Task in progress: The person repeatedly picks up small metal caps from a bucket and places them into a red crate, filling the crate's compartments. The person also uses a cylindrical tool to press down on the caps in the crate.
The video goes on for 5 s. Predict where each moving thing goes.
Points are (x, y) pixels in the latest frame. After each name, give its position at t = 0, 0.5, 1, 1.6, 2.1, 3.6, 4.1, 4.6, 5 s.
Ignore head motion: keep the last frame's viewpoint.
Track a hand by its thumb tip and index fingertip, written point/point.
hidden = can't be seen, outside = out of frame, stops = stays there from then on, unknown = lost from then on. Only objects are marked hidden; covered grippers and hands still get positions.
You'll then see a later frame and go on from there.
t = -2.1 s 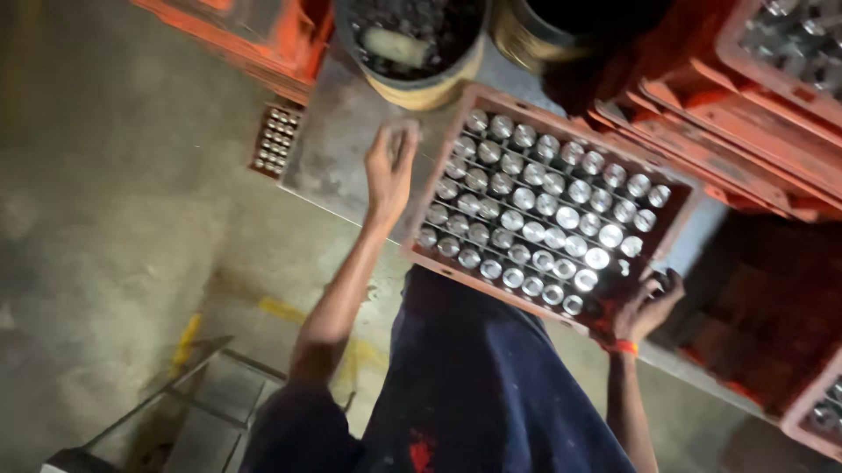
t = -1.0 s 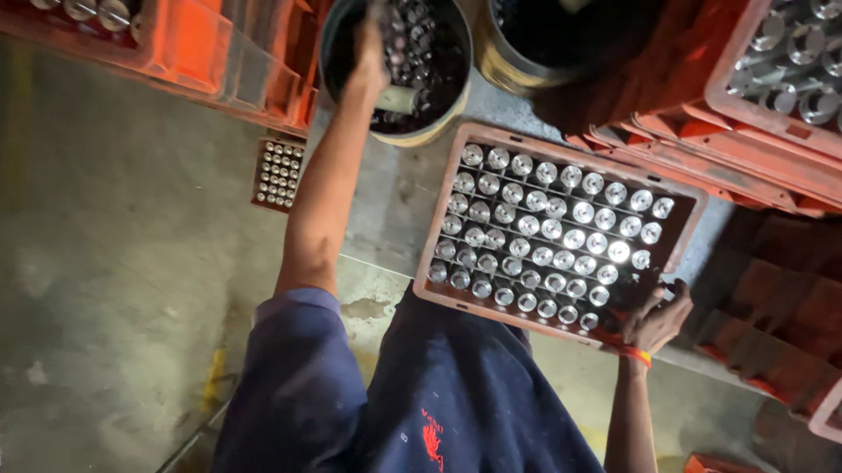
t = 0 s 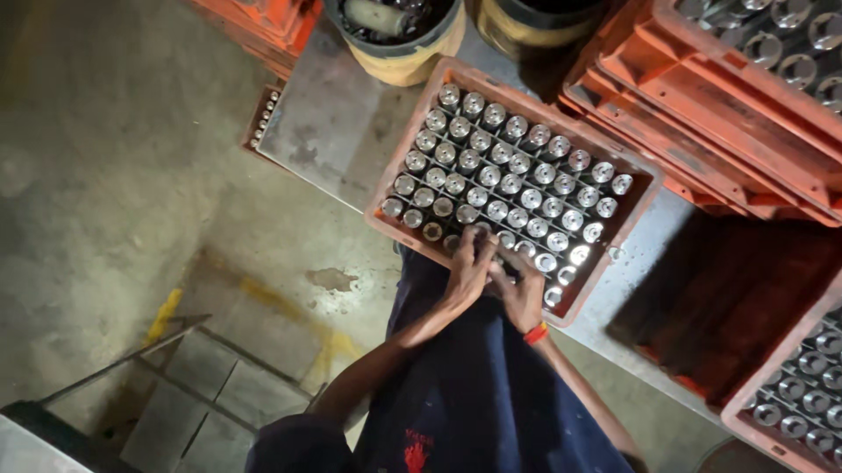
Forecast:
handful of small metal caps: (483, 252) (395, 208) (400, 210) (406, 218) (406, 208) (410, 213) (404, 218) (414, 203) (413, 226)
left hand: (492, 239)/(487, 231) (387, 188)/(398, 200) (387, 185)/(399, 196) (403, 195)/(419, 201) (400, 180)/(418, 182) (402, 189)/(415, 199) (399, 192)/(405, 195) (417, 195)/(426, 183) (407, 206)/(420, 217)
right hand: (495, 270)/(502, 251) (449, 192)/(456, 187) (423, 178)/(430, 170) (444, 187)/(456, 172) (449, 159)/(458, 149) (476, 169)/(479, 166) (466, 104)/(471, 98) (462, 173)/(459, 166) (459, 204)/(462, 197)

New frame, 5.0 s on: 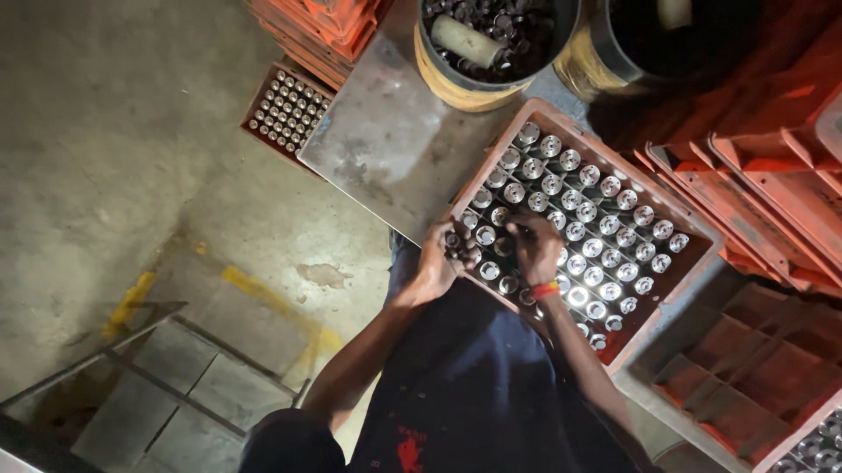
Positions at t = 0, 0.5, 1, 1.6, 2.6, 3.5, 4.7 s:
handful of small metal caps: (457, 243) (482, 244) (473, 252) (479, 258) (491, 264) (501, 267) (520, 281)
left hand: (452, 222)/(465, 235) (495, 242)/(496, 230) (476, 231)/(486, 237) (480, 240)/(491, 244) (494, 244)/(495, 247) (501, 250)/(507, 256) (534, 260)/(531, 273)
right hand: (506, 226)/(510, 220) (502, 241)/(501, 222) (519, 232)/(524, 229) (539, 244)/(548, 239) (547, 260)/(551, 253) (565, 269)/(573, 268) (583, 272)/(587, 266)

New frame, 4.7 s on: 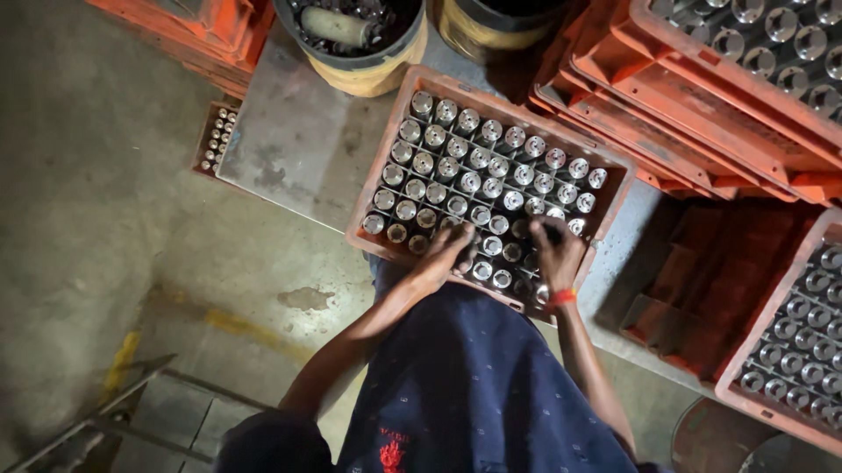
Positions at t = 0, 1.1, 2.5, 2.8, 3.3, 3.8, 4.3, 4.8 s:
handful of small metal caps: (463, 252) (497, 272) hidden hidden hidden hidden hidden hidden
handful of small metal caps: hidden hidden hidden hidden hidden outside (407, 93) (442, 211)
left hand: (472, 229)/(473, 243) (505, 261)/(512, 251) (341, 198)/(383, 194) (335, 201)/(371, 195) (295, 208)/(325, 195) (301, 197)/(330, 186) (350, 183)/(375, 175) (436, 190)/(453, 195)
right hand: (525, 232)/(529, 225) (524, 267)/(525, 251) (437, 163)/(438, 157) (434, 117)/(438, 114) outside outside (408, 58)/(401, 63) (446, 180)/(451, 171)

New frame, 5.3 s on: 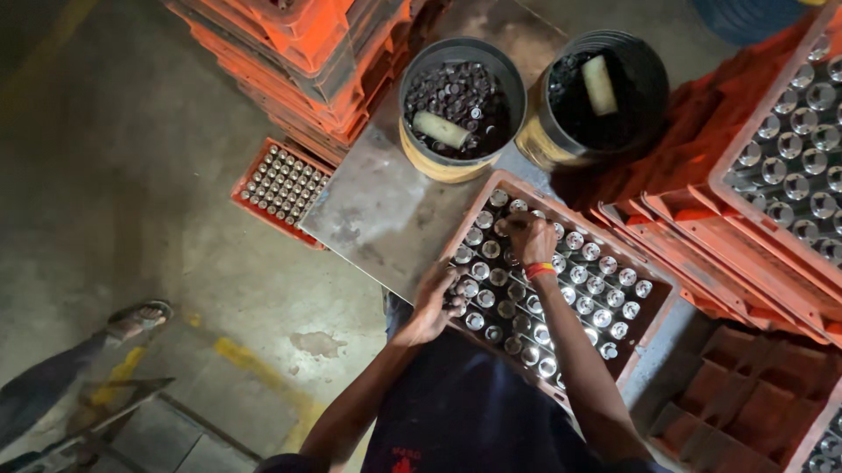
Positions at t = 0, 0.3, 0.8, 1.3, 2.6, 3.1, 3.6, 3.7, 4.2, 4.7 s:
handful of small metal caps: (451, 296) (468, 282) (449, 282) (468, 287) (463, 296) (471, 302) (470, 298) (467, 296) (479, 321) (475, 314)
left hand: (453, 269)/(459, 273) (469, 270)/(471, 261) (450, 261)/(456, 266) (472, 281)/(474, 267) (461, 276)/(471, 282) (476, 287)/(480, 272) (472, 273)/(480, 283) (471, 270)/(477, 284) (488, 302)/(489, 302) (481, 293)/(487, 297)
right hand: (501, 230)/(507, 225) (493, 256)/(489, 244) (519, 212)/(524, 208) (491, 266)/(489, 263) (522, 255)/(528, 252) (513, 268)/(513, 260) (539, 230)/(546, 226) (539, 228)/(546, 227) (507, 303)/(507, 295) (529, 279)/(534, 274)

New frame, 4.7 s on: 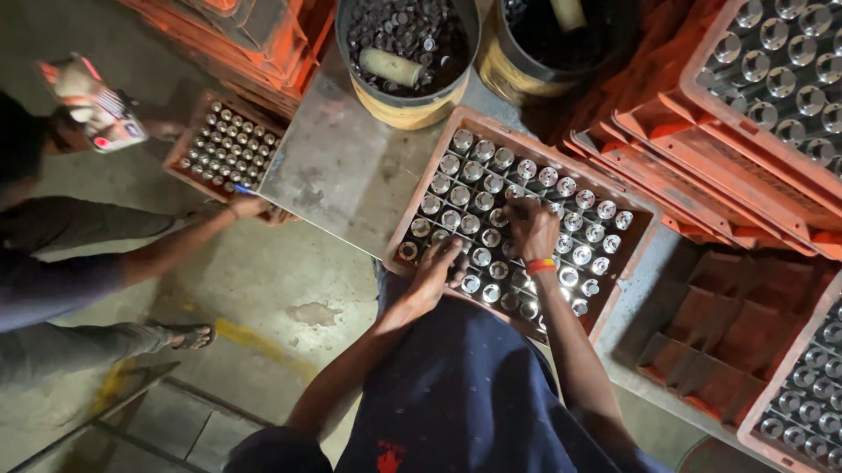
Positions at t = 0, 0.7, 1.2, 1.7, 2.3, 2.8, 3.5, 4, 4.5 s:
handful of small metal caps: (454, 264) (455, 270) (480, 270) (465, 263) (482, 286) (476, 274) (487, 279) (470, 284) (488, 271)
left hand: (458, 242)/(465, 246) (460, 248)/(467, 252) (486, 263)/(493, 249) (435, 225)/(489, 228) (462, 238)/(508, 253) (451, 228)/(503, 240) (466, 229)/(519, 245) (450, 234)/(504, 245) (469, 223)/(520, 231)
right hand: (507, 223)/(512, 217) (520, 232)/(529, 228) (509, 254)/(505, 240) (538, 235)/(547, 230) (519, 275)/(523, 267) (568, 243)/(569, 239) (520, 279)/(528, 260) (574, 262)/(578, 258) (558, 257)/(563, 252)

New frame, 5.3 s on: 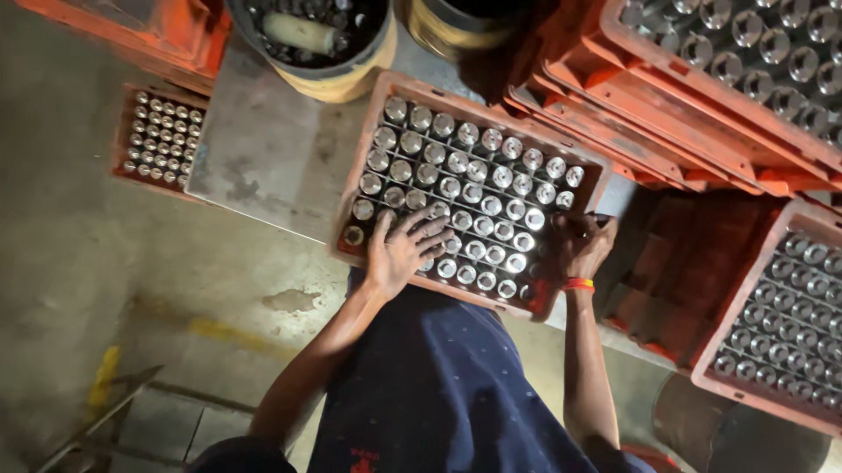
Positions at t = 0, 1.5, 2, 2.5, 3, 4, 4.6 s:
handful of small metal caps: hidden hidden (350, 13) (439, 247) (409, 245) (413, 231) (432, 241)
left hand: (386, 212)/(433, 209) (387, 21)/(377, 1) outside (448, 233)/(448, 236) (407, 227)/(419, 227) (409, 209)/(421, 212) (435, 226)/(441, 207)
right hand: (563, 223)/(572, 220) (597, 219)/(618, 219) (581, 211)/(607, 205) (449, 242)/(449, 228) (469, 187)/(474, 180) (478, 151)/(482, 147) (451, 214)/(445, 202)

